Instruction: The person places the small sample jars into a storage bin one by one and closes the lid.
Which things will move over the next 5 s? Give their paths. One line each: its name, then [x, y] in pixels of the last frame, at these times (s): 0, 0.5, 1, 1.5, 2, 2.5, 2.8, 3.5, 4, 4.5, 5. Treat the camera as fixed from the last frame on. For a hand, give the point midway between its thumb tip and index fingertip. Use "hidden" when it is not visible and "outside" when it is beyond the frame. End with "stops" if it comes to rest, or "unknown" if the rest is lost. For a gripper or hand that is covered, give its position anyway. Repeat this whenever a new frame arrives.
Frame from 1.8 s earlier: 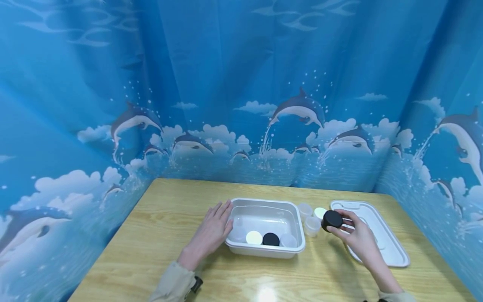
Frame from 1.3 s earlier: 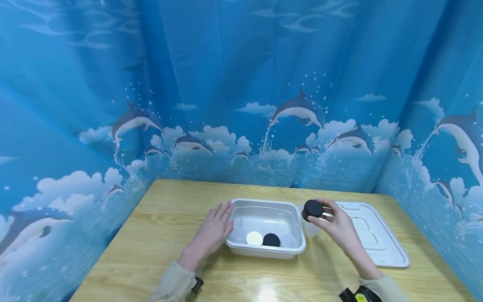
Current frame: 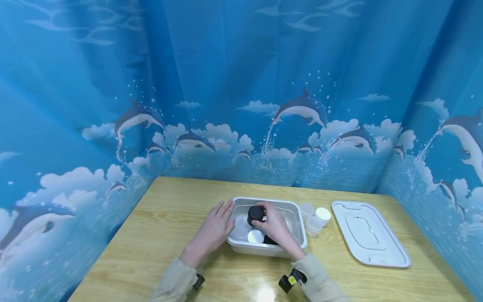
small black jar: [256, 216] [254, 218] [246, 219] [243, 219] stops
small translucent jar: [314, 226] [314, 226] [314, 226] [314, 226] [314, 226] [314, 226] [314, 226] [313, 226] [312, 226] [316, 219] [312, 212]
right hand: [253, 214] [253, 216] [250, 215] [254, 209] [277, 203] [309, 209] [316, 217] [314, 224] [312, 226] [316, 220] [313, 211]

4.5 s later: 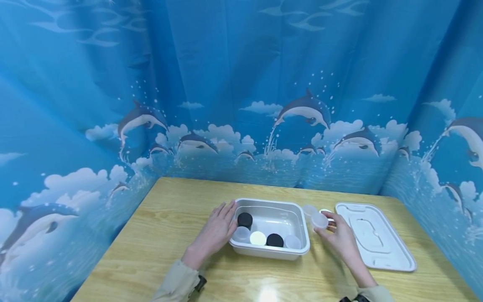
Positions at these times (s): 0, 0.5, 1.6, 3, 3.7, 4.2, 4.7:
small translucent jar: [319, 221] [315, 214] [277, 206] [261, 222] stops
right hand: [319, 222] [316, 213] [276, 204] [258, 220] [271, 206] [295, 197] [320, 198]

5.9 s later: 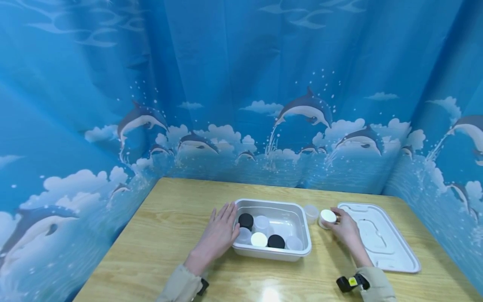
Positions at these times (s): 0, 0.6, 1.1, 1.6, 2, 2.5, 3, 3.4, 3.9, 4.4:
small white jar: [328, 219] [332, 212] [326, 208] [316, 206] [297, 209] [284, 217] [278, 221] [278, 224] stops
right hand: [328, 215] [333, 211] [327, 205] [315, 203] [296, 207] [282, 216] [277, 221] [274, 222] [275, 213] [291, 202]

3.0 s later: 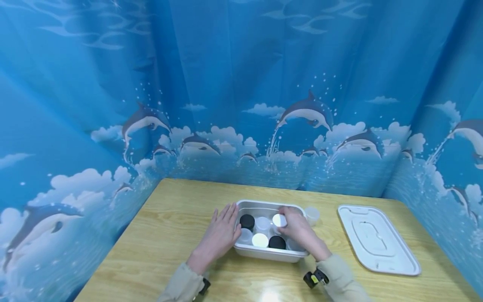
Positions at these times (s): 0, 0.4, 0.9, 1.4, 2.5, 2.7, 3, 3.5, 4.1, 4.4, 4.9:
small translucent jar: [312, 216] [312, 216] [312, 216] [312, 216] [312, 216] [312, 216] [315, 213] [313, 204] [298, 216] [297, 218] [293, 222]
right hand: [278, 222] [275, 223] [277, 214] [292, 203] [311, 211] [312, 213] [314, 209] [313, 200] [296, 212] [295, 216] [290, 223]

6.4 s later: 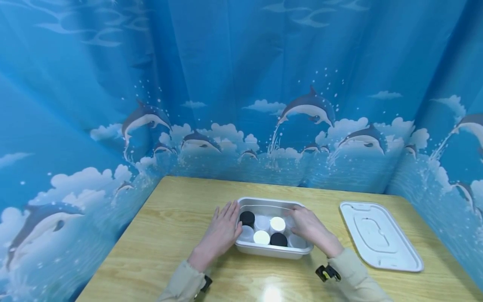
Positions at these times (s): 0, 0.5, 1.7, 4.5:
white storage bin lid: [380, 236] [380, 236] [380, 236] [384, 224]
right hand: [288, 222] [290, 212] [335, 203] unknown

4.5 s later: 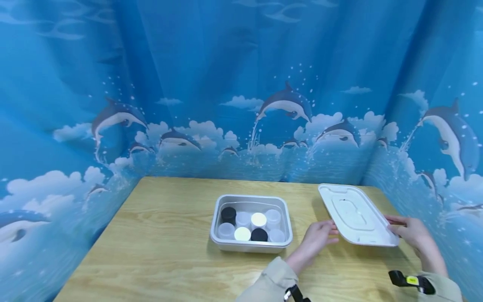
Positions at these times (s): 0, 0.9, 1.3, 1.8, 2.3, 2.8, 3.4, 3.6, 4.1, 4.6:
white storage bin lid: [357, 215] [343, 208] [332, 206] [310, 207] [295, 213] [283, 218] [275, 228] [275, 227] [261, 208] [257, 199]
left hand: [334, 224] [316, 212] [304, 210] [276, 204] [250, 201] [240, 199] [239, 200] [239, 200] [223, 192] [219, 188]

